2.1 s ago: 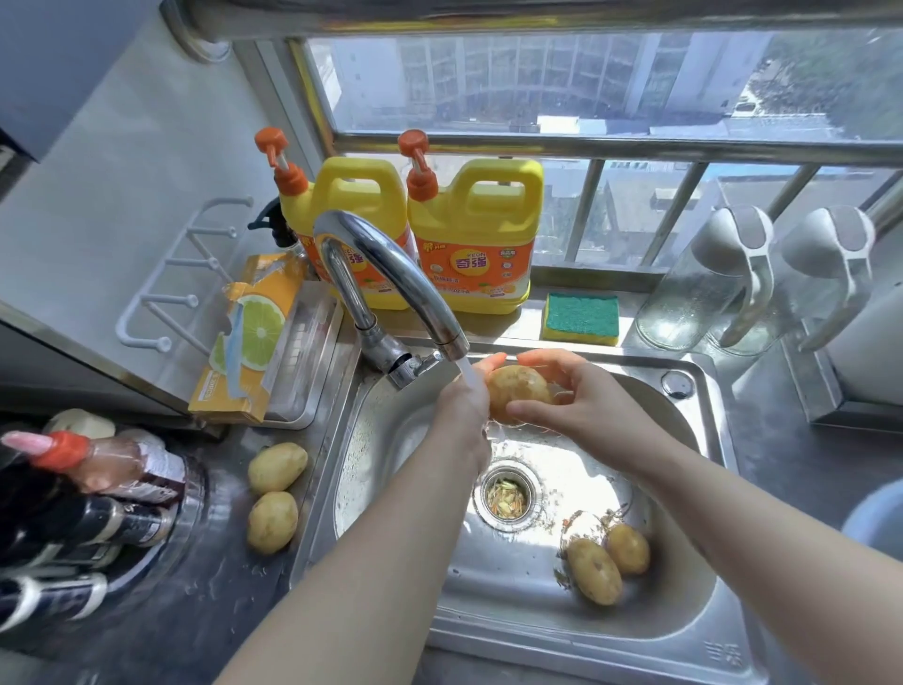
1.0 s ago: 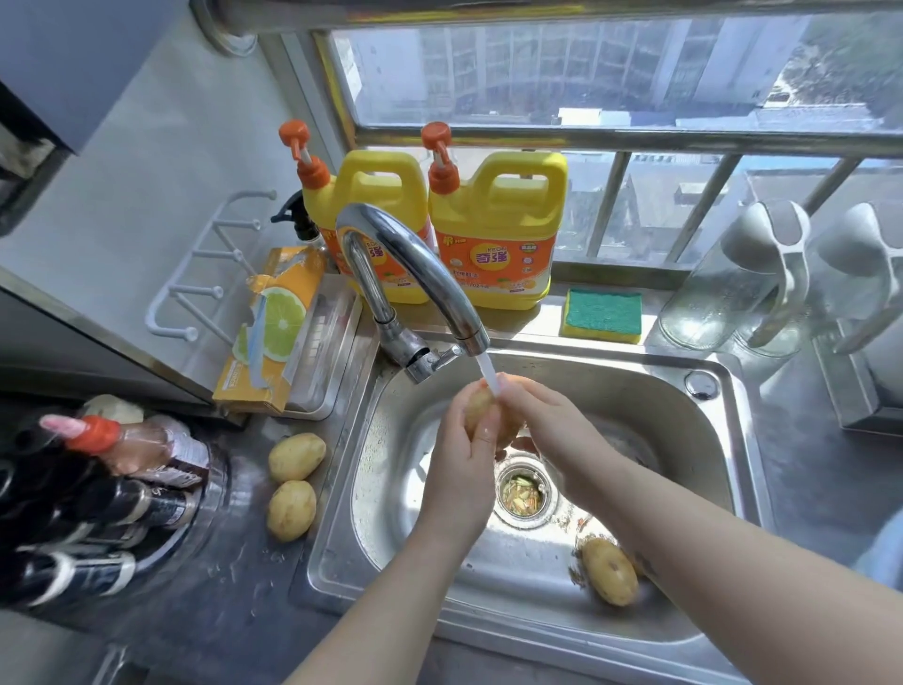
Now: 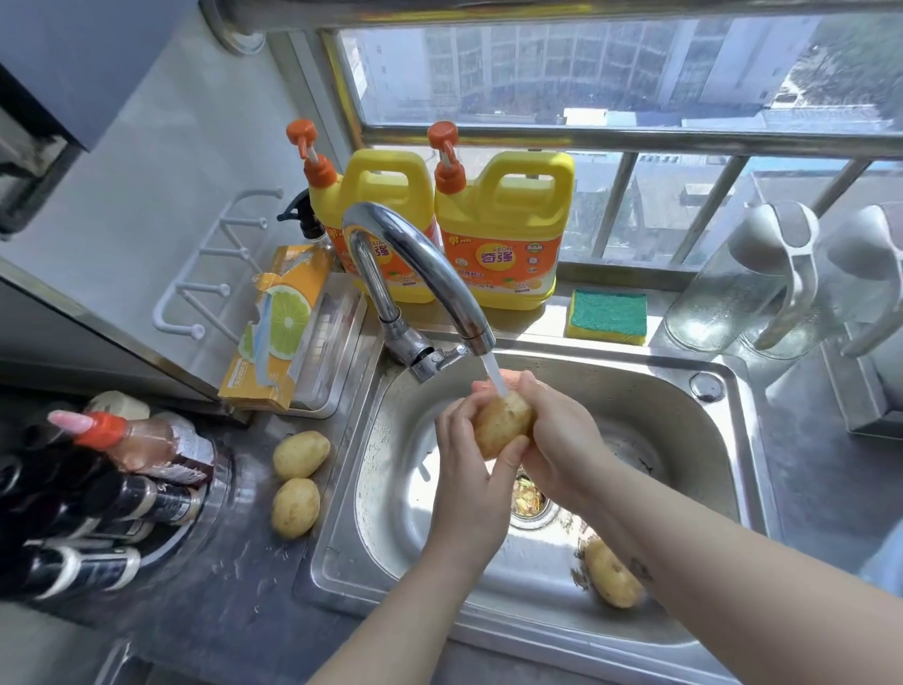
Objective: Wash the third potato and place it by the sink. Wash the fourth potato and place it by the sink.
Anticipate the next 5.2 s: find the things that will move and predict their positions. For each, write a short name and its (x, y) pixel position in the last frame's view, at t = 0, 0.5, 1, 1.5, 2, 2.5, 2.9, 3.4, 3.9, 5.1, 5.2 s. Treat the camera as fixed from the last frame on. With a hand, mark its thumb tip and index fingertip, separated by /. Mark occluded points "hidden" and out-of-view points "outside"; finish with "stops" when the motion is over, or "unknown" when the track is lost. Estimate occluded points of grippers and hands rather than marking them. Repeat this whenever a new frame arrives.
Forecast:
speckled oval potato: (502, 422) (502, 423) (498, 425) (481, 406) (490, 402) (498, 395) (521, 408) (502, 404) (500, 400) (231, 465) (246, 466)
left hand: (522, 443)/(498, 401) (519, 449)/(495, 397) (541, 443)/(490, 381) (517, 425)/(475, 383) (527, 424)/(481, 377) (530, 418)/(486, 366) (560, 433)/(523, 372) (481, 371)/(486, 362) (471, 385)/(488, 375) (248, 463)/(215, 457) (263, 469)/(228, 459)
right hand: (517, 380)/(481, 389) (508, 393)/(492, 406) (509, 391)/(502, 364) (493, 397)/(478, 388) (494, 383)/(480, 393) (489, 408)/(483, 379) (536, 371)/(503, 385) (502, 388)/(478, 379) (517, 392)/(499, 373) (431, 494)/(424, 493) (427, 494)/(420, 492)

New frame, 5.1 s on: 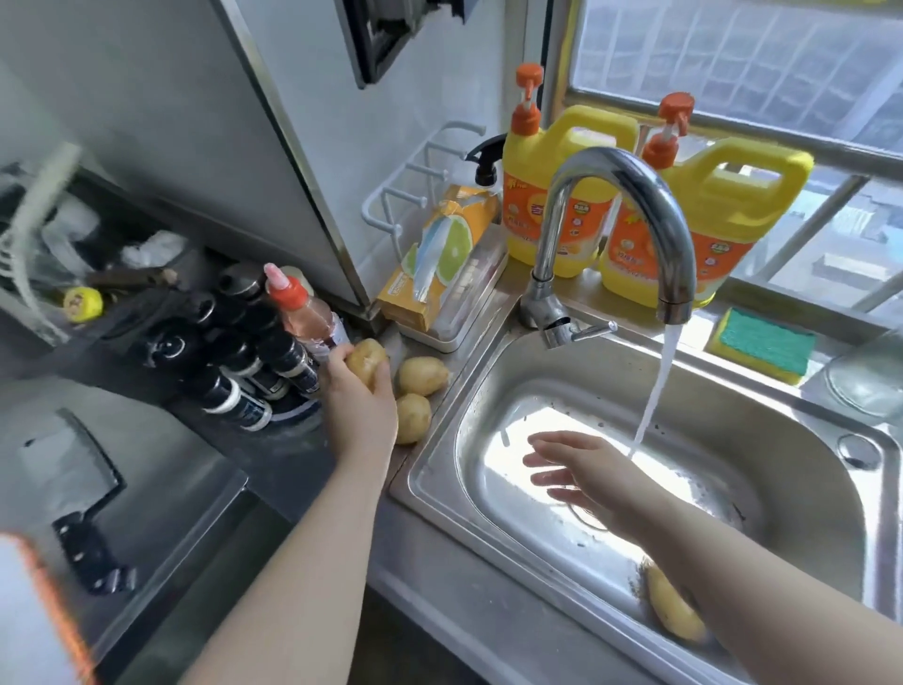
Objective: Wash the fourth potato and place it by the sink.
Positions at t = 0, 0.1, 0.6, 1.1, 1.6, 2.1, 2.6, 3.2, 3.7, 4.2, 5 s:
speckled oval potato: (364, 363) (371, 370) (364, 383) stops
large oblong potato: (674, 605) (674, 605) (674, 605) (661, 585) (651, 582) (661, 448) (641, 406) (645, 387) (654, 397) (661, 386) (669, 384)
left hand: (383, 365)/(356, 351) (388, 376)/(361, 358) (436, 393)/(422, 360) (567, 485)/(569, 469) (572, 485)/(574, 471) (649, 398)/(653, 389) (603, 366)/(636, 386) (605, 343)/(628, 362) (655, 360)/(644, 355) (676, 382)/(648, 362) (646, 346)/(638, 344)
right hand: (535, 451)/(526, 449) (531, 449)/(523, 447) (561, 466)/(551, 463) (659, 593)/(646, 583) (653, 605)/(638, 575) (657, 386)/(614, 422) (627, 419)/(648, 365) (627, 396)/(642, 350) (658, 388)/(644, 360) (666, 350)/(624, 373) (657, 350)/(648, 397)

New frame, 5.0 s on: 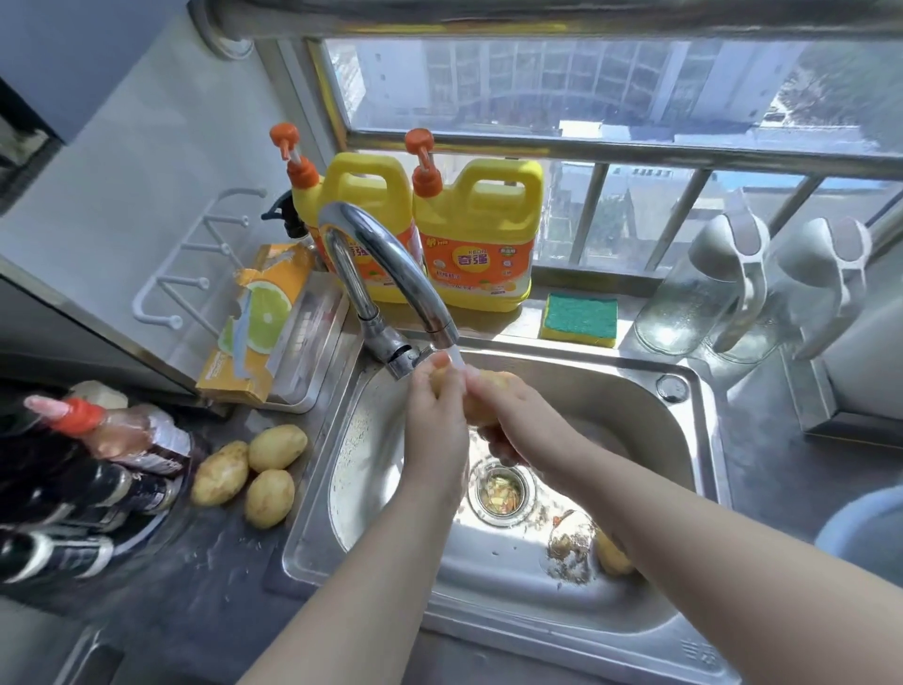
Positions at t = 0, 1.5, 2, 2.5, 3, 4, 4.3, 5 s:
left hand: (457, 362)/(459, 359) (435, 368)/(453, 366) (445, 362)/(468, 361) (467, 369)/(481, 352) (439, 361)/(457, 354) (494, 376)/(475, 348) (458, 366)/(476, 350) (458, 373)/(482, 356)
right hand: (458, 368)/(468, 411) (467, 376)/(458, 385) (487, 369)/(470, 383) (497, 365)/(473, 377) (468, 399)/(461, 367) (459, 431)/(465, 365) (459, 430)/(487, 379) (477, 398)/(468, 383)

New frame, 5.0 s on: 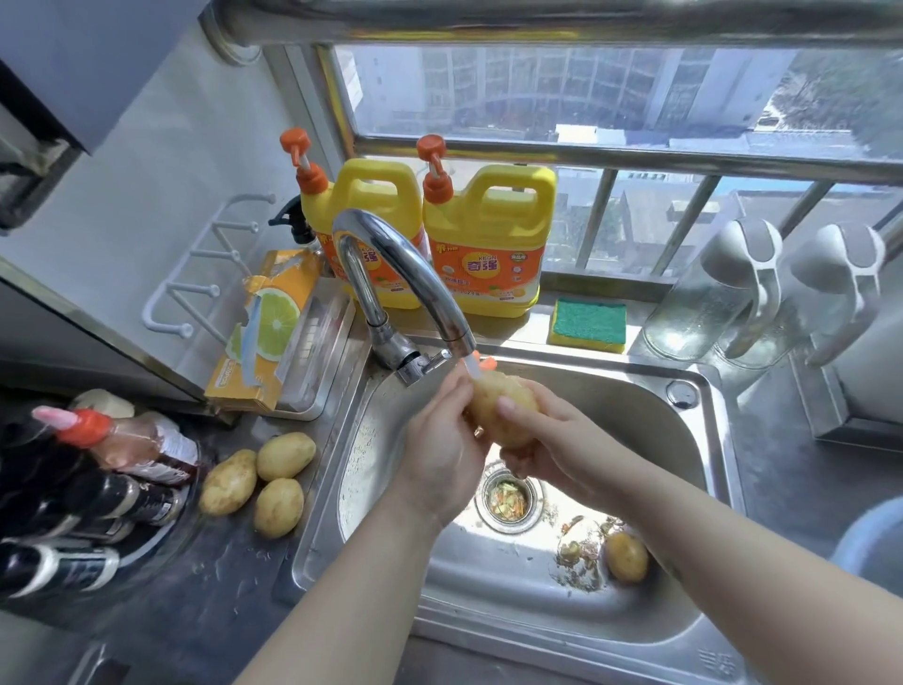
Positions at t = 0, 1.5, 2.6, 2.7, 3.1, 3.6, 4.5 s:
large oblong potato: (502, 408) (486, 405) (468, 410) (469, 414) (494, 422) (484, 422) (487, 418)
left hand: (471, 380)/(496, 363) (458, 376)/(473, 370) (441, 383)/(486, 398) (441, 381)/(493, 404) (462, 378)/(505, 391) (454, 377)/(493, 396) (458, 374)/(492, 396)
right hand: (493, 406)/(481, 391) (471, 406)/(469, 381) (468, 407)/(449, 385) (468, 425)/(451, 389) (482, 372)/(468, 398) (477, 372)/(459, 397) (485, 370)/(459, 387)

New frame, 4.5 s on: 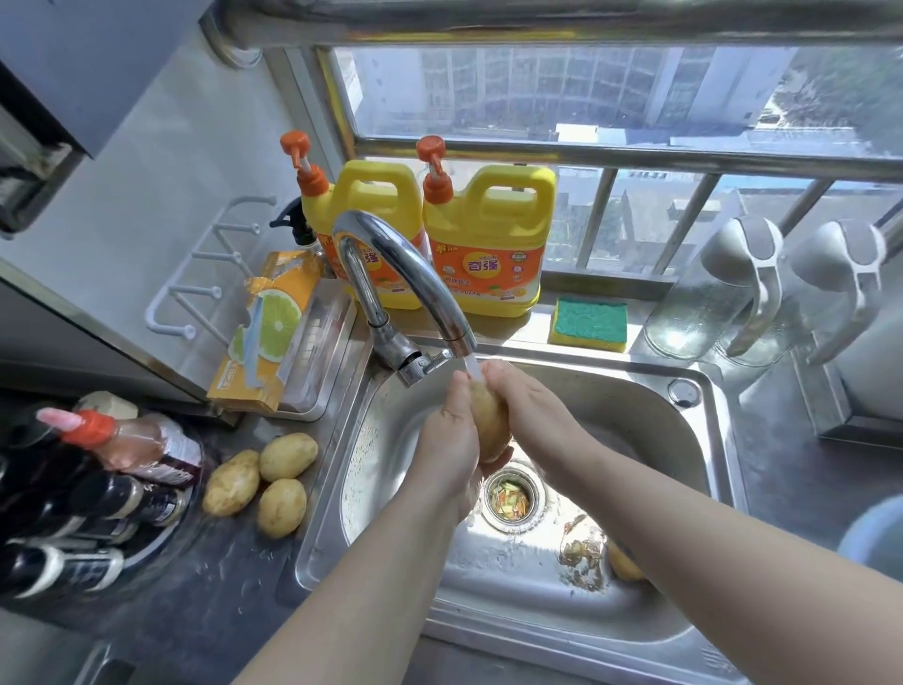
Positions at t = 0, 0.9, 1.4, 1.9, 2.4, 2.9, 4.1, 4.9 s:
large oblong potato: (488, 418) (475, 414) (482, 415) (486, 390) (499, 403) (486, 397) (500, 411) (502, 413)
left hand: (459, 374)/(493, 395) (445, 369)/(500, 412) (452, 360)/(510, 395) (502, 420)/(474, 357) (503, 412)/(514, 388) (507, 418)/(495, 373) (515, 410)/(505, 373) (497, 387)/(490, 379)
right hand: (486, 369)/(460, 386) (463, 447)/(449, 375) (487, 365)/(467, 398) (497, 348)/(474, 377) (508, 363)/(483, 389) (498, 354)/(476, 382) (514, 382)/(479, 419) (514, 385)/(477, 403)

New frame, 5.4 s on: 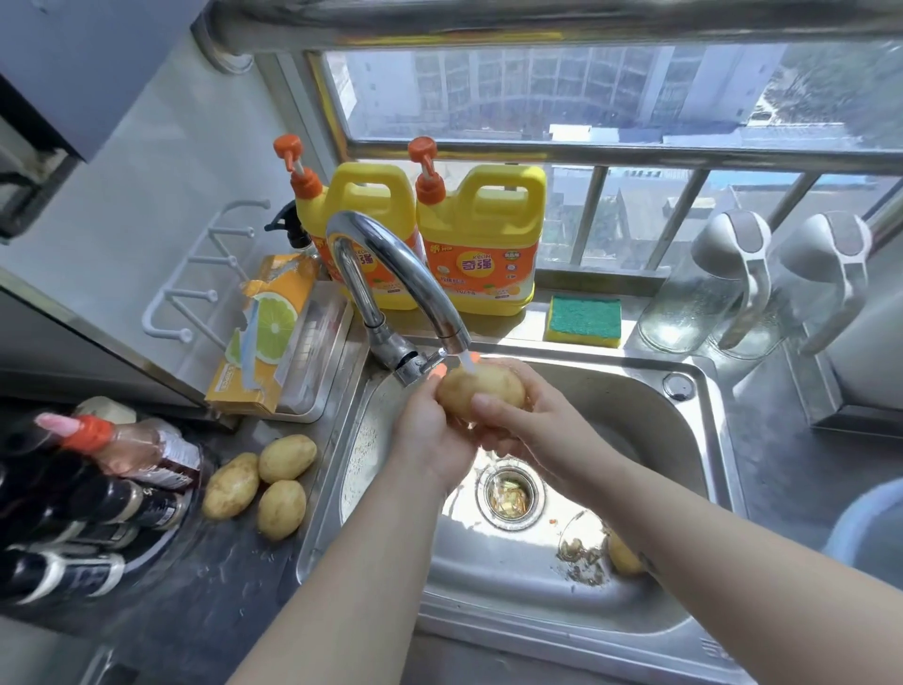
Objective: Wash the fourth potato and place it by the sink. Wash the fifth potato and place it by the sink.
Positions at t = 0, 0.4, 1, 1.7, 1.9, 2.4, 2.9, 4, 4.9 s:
large oblong potato: (480, 391) (462, 404) (488, 384) (454, 385) (472, 404) (462, 479) (230, 539) (231, 563) (231, 563)
small round potato: (625, 552) (625, 552) (625, 552) (625, 552) (625, 552) (625, 552) hidden (619, 550) (488, 464)
left hand: (449, 374)/(475, 369) (454, 399)/(443, 370) (435, 378)/(467, 372) (443, 376)/(437, 354) (474, 389)/(454, 377) (465, 503)/(454, 428) (267, 528)/(206, 534) (498, 556)/(504, 531) (502, 471)/(487, 432)
right hand: (470, 407)/(470, 376) (485, 359)/(462, 412) (487, 406)/(492, 355) (485, 351)/(458, 427) (495, 365)/(469, 421) (456, 448)/(452, 473) (413, 491)/(408, 498) (610, 566)/(592, 549) (484, 438)/(471, 458)

